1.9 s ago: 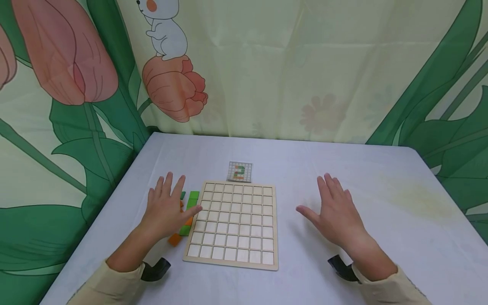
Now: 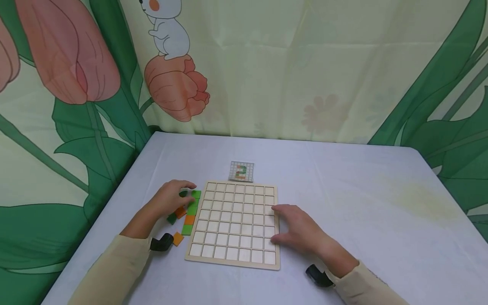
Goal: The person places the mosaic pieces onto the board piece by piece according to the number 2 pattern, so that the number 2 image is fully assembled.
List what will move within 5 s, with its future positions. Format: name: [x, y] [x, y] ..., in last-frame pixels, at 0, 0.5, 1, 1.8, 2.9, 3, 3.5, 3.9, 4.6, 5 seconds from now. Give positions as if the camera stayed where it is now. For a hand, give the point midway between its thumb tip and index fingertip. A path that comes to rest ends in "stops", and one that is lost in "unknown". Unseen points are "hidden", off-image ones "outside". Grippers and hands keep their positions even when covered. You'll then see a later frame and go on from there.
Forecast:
light green square tile: [196, 194] [196, 194] [196, 194] [196, 192] [214, 192] [216, 193] [227, 197] stops
left hand: [198, 194] [198, 193] [198, 192] [197, 191] [216, 193] [219, 194] [228, 196] [231, 196] stops

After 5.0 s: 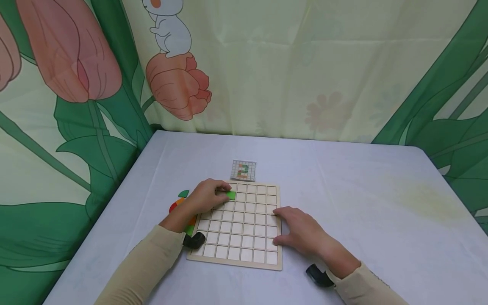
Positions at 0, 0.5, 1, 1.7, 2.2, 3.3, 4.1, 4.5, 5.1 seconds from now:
left hand: [234, 195] [230, 191] [219, 191] [201, 199] stops

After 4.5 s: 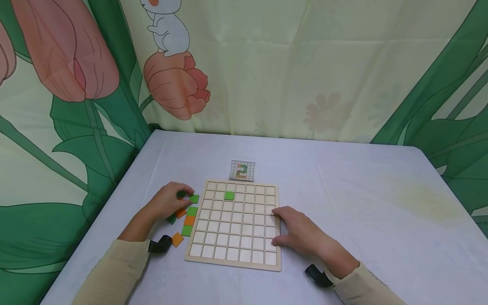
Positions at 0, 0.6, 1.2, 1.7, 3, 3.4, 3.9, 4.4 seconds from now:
light green square tile: [194, 198] [196, 197] [204, 196] [214, 195] [230, 197] [233, 197] [236, 197] [238, 197]
left hand: [196, 199] [197, 197] [205, 197] [215, 195] [233, 197] [235, 198] [238, 198] [241, 197]

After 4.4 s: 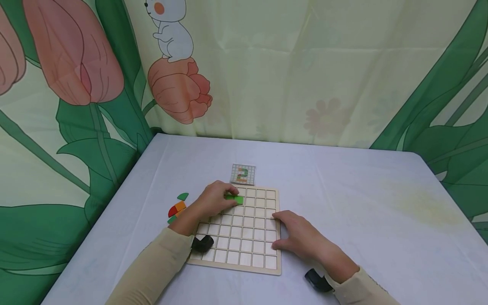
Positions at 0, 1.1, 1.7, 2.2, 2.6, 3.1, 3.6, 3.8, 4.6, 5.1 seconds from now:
left hand: [241, 200] [243, 201] [241, 198] [230, 194] [216, 192] [201, 192] [191, 194] stops

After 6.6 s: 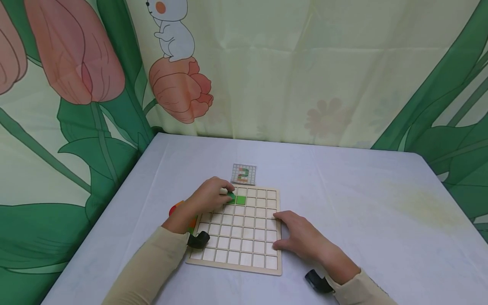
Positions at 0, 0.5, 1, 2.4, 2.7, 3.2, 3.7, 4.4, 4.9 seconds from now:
dark green quarter-circle tile: [231, 196] [241, 199] [247, 200] stops
left hand: [236, 196] [247, 200] [253, 201] [255, 203] [254, 202] [244, 199] [229, 198] [205, 201] [192, 203]

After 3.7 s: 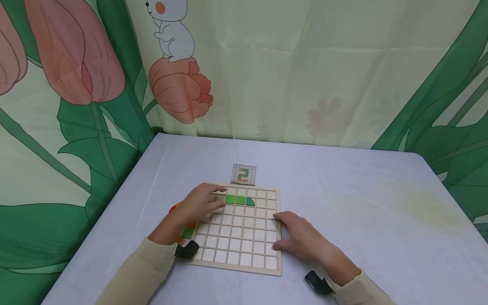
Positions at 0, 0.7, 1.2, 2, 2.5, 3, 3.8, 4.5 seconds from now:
orange square tile: [181, 206] [181, 206] [181, 206] [181, 204] [183, 203] [184, 202] [188, 199] [202, 199]
left hand: [229, 198] [205, 201] [192, 204] [183, 205] [184, 202] [184, 202] [188, 200] [202, 200]

